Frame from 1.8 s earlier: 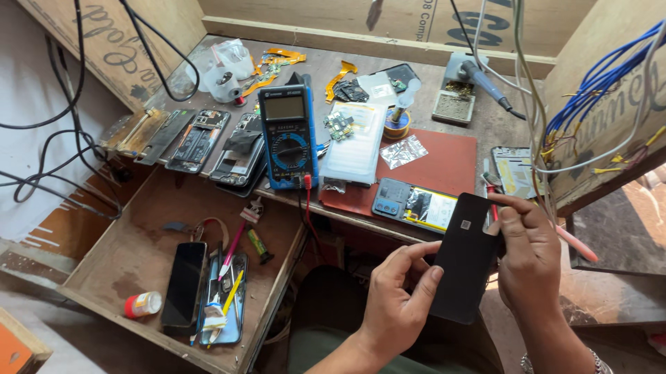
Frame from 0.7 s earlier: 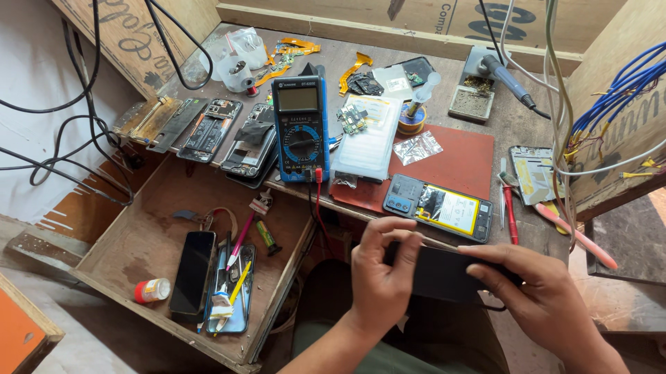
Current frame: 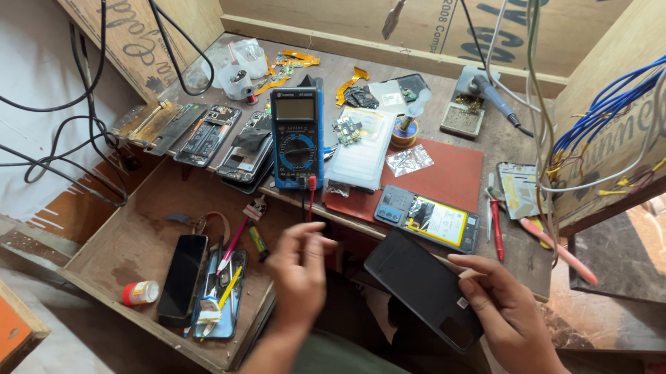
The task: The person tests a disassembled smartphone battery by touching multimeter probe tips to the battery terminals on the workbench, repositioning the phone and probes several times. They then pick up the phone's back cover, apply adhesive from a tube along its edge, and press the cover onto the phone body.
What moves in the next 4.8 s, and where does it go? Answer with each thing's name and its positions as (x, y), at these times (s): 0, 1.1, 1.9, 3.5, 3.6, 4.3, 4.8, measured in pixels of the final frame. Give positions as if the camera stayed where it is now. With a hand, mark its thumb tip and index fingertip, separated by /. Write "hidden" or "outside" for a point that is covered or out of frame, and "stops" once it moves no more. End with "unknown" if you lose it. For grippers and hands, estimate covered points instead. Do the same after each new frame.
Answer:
black phone back cover: (425, 290) (471, 218) (424, 275) (524, 303) (502, 292) outside outside
left hand: (316, 235)/(320, 226) (308, 252)/(306, 240) (399, 271)/(390, 261) unknown
right hand: (466, 289)/(455, 263) (475, 267)/(492, 228) (460, 299)/(459, 265) (636, 328)/(656, 298) outside outside outside

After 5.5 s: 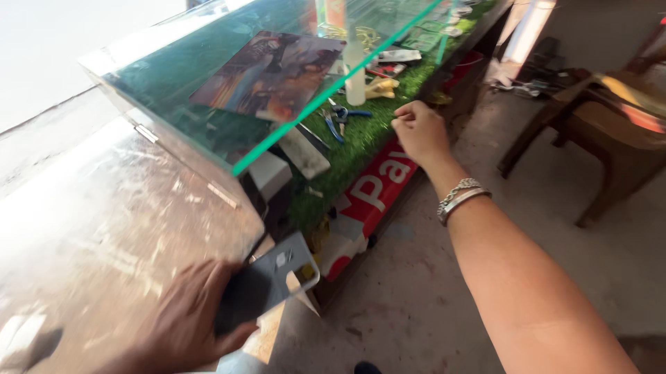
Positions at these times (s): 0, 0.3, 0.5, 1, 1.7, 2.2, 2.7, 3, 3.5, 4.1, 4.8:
black phone back cover: (265, 283) hidden hidden hidden (286, 258) outside outside outside outside outside outside
black and white adhesive tube: hidden hidden hidden (381, 55) (368, 298) outside hidden hidden hidden hidden hidden
left hand: (248, 315)/(234, 265) (244, 307)/(233, 268) (236, 298)/(229, 263) (246, 295)/(245, 267) (276, 310)/(244, 258) outside outside outside unknown
right hand: (388, 112)/(393, 104) (393, 73)/(397, 64) (382, 55)/(372, 36) (386, 60)/(382, 47) (374, 257)/(368, 257) outside outside outside outside outside outside

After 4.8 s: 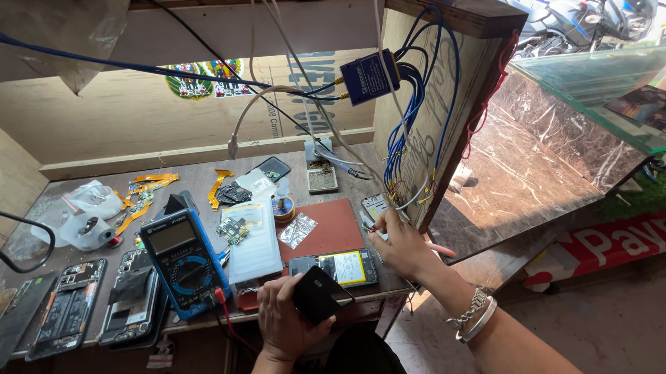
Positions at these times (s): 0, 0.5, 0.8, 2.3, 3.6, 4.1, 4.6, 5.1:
black phone back cover: (321, 295) (320, 291) (320, 289) (327, 364) outside stops
black and white adhesive tube: hidden hidden hidden (406, 344) (372, 356) (375, 349) (372, 339) (373, 329)
left hand: (336, 313)/(297, 274) (336, 311)/(297, 273) (336, 310)/(297, 273) (275, 339)/(333, 312) (281, 342)/(351, 321) (287, 341)/(358, 320) (287, 341)/(359, 321) (288, 343)/(377, 358)
right hand: (370, 233)/(380, 227) (374, 231)/(379, 231) (367, 237)/(371, 234) (409, 359)/(411, 342) (390, 368)/(382, 352) (395, 356)/(389, 346) (395, 345)/(389, 337) (397, 336)/(391, 330)

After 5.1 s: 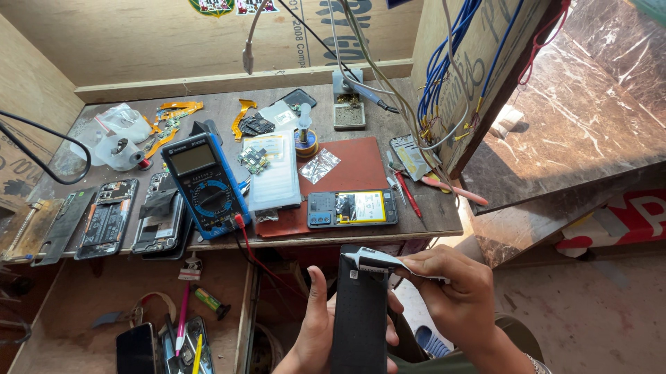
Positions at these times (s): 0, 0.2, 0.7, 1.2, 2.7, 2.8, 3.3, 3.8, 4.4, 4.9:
black phone back cover: (360, 312) (361, 312) (361, 312) (361, 309) (357, 306) (357, 306) (356, 306) (356, 305) (356, 305) (354, 298)
black and white adhesive tube: (391, 265) (392, 262) (395, 258) (402, 258) (415, 258) (416, 258) (418, 261) (418, 271) (419, 282) (418, 287)
left hand: (306, 268)/(393, 292) (306, 268)/(393, 293) (307, 268)/(393, 294) (311, 268)/(389, 287) (309, 271)/(365, 250) (309, 271)/(365, 250) (310, 272)/(361, 248) (313, 272)/(359, 247) (317, 274)/(356, 246) (317, 270)/(352, 240)
right hand: (416, 274)/(410, 267) (414, 272)/(409, 262) (415, 267)/(411, 258) (425, 267)/(419, 258) (435, 267)/(434, 262) (435, 268)/(434, 262) (439, 272)/(438, 264) (444, 281)/(438, 271) (443, 294)/(436, 283) (443, 299)/(434, 287)

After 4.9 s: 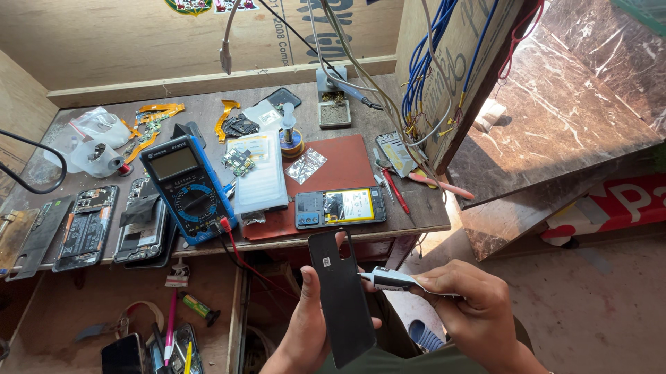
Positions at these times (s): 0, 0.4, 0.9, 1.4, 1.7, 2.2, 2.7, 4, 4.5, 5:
black phone back cover: (341, 296) (337, 285) (333, 267) (328, 259) (326, 256) (322, 247) (317, 244) hidden (313, 241) (318, 239)
left hand: (301, 269)/(338, 238) (298, 260)/(341, 242) (294, 242)/(349, 237) (288, 237)/(334, 215) (286, 233)/(335, 217) (278, 227)/(327, 203) (273, 225)/(334, 215) unknown
right hand: (430, 294)/(420, 282) (433, 294)/(421, 281) (431, 289)/(421, 278) (427, 289)/(421, 278) (427, 290)/(422, 279) (429, 288)/(421, 276) (430, 289)/(422, 278) (430, 299)/(426, 288) (427, 304)/(425, 294) (425, 309)/(424, 300)

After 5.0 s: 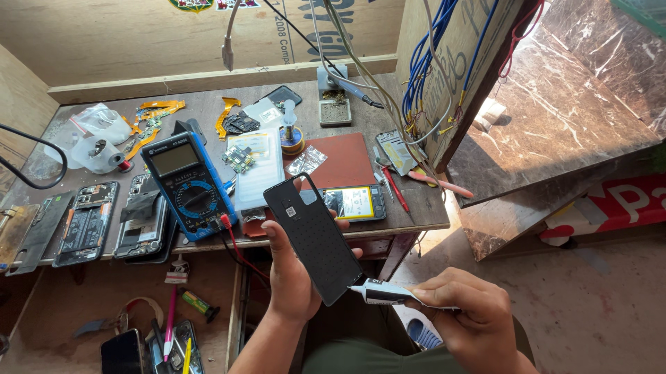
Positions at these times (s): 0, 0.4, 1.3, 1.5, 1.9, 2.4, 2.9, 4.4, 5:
black phone back cover: (313, 240) (314, 240) (322, 247) (328, 250) (335, 256) (341, 263) (350, 268) (359, 279) (335, 276)
black and white adhesive tube: (398, 295) (392, 301) (375, 311) (376, 310) (377, 307) (375, 300) (376, 290) (381, 264) (425, 221)
left hand: (262, 228)/(296, 185) (264, 228)/(317, 198) (267, 234)/(316, 202) (271, 236)/(318, 202) (275, 240)/(329, 209) (280, 245)/(347, 226) (286, 246)/(348, 220) (298, 249)/(358, 225) (299, 274)/(344, 228)
right hand: (418, 308)/(417, 299) (414, 312)/(414, 303) (398, 321)/(398, 314) (397, 318)/(399, 313) (399, 317)/(398, 309) (396, 311)/(395, 303) (398, 299)/(398, 294) (400, 273)/(400, 267) (446, 231)/(439, 219)

